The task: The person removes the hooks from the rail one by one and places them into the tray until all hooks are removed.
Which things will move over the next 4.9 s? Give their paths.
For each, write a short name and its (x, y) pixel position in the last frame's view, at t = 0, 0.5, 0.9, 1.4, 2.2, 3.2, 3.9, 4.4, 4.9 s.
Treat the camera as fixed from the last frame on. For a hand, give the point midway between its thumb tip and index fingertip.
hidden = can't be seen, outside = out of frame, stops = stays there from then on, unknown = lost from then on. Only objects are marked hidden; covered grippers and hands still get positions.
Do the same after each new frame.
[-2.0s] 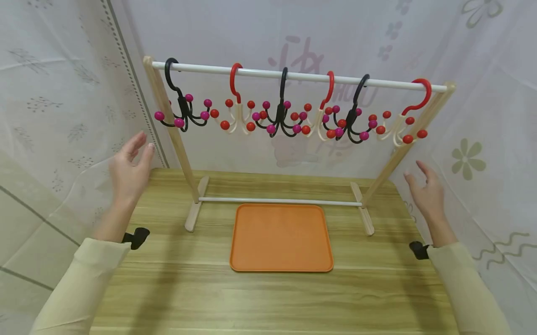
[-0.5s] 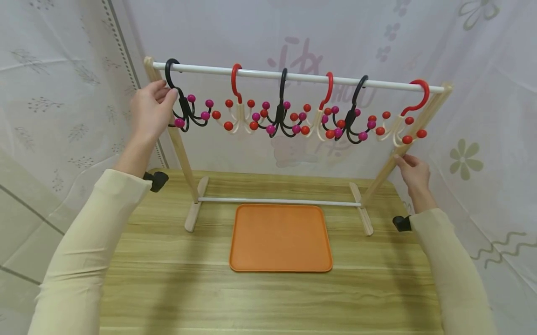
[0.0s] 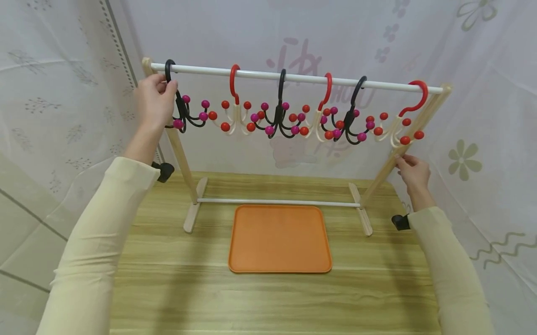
black multi-prong hook with magenta balls: (181, 108) (182, 108) (181, 110) (176, 103) (175, 112) (197, 159) (219, 182) (235, 195) (247, 208)
left hand: (165, 75) (169, 75) (166, 74) (163, 61) (160, 72) (187, 134) (211, 164) (229, 183) (241, 198)

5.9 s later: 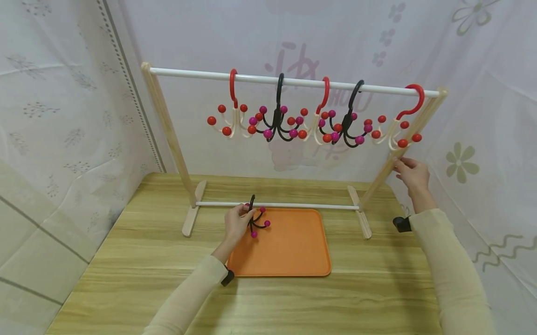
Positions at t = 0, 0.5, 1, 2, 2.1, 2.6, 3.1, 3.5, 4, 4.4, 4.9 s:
red and cream multi-prong hook: (236, 115) (236, 115) (236, 115) (236, 115) (236, 115) (236, 115) (236, 115) (237, 116) (237, 115) (236, 109) (236, 126)
left hand: (247, 212) (248, 214) (237, 188) (223, 123) (221, 116) (216, 92) (224, 89) (227, 86) (231, 86) (231, 78) (231, 99)

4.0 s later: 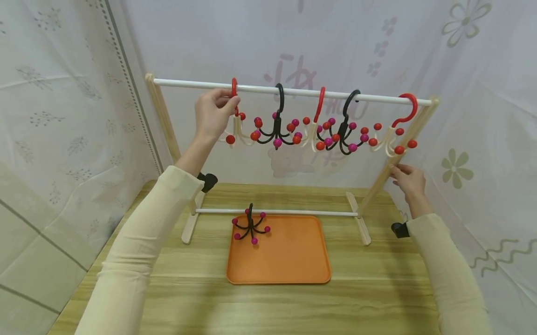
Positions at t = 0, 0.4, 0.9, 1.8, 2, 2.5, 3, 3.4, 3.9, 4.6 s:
red and cream multi-prong hook: (237, 123) (236, 117) (236, 133) (260, 174) (265, 182) (275, 196) (280, 209) (282, 220) (283, 230) (280, 231)
left hand: (231, 95) (231, 88) (232, 107) (258, 157) (264, 166) (273, 183) (279, 198) (281, 211) (282, 222) (280, 224)

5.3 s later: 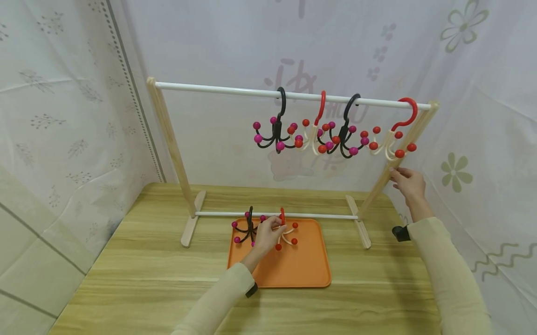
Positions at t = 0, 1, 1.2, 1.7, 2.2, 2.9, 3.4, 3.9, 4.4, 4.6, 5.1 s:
left hand: (279, 228) (261, 194) (247, 177) (212, 147) (180, 138) (152, 127) (161, 135) (162, 137) stops
right hand: (390, 168) (389, 167) (390, 168) (390, 167) (386, 167) (389, 168) (387, 168) (387, 168) (389, 172) (389, 175) (357, 185)

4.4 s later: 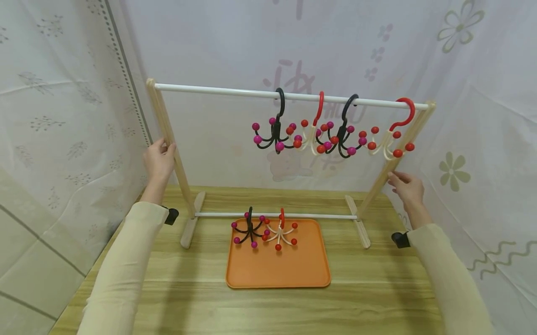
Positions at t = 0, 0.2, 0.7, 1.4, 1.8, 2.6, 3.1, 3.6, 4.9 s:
right hand: (388, 172) (388, 175) (356, 185) (333, 167) (330, 152) (313, 132) (297, 124) (283, 112) (276, 100)

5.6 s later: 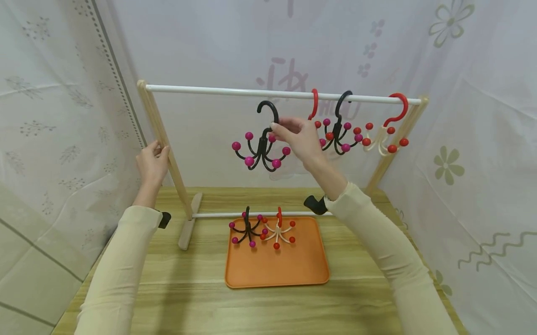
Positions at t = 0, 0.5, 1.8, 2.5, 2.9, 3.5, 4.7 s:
black multi-prong hook with magenta balls: (263, 146) (269, 172) (301, 207) (308, 219) (307, 225) stops
right hand: (265, 124) (270, 153) (300, 198) (306, 212) (305, 219) (303, 223) (312, 187)

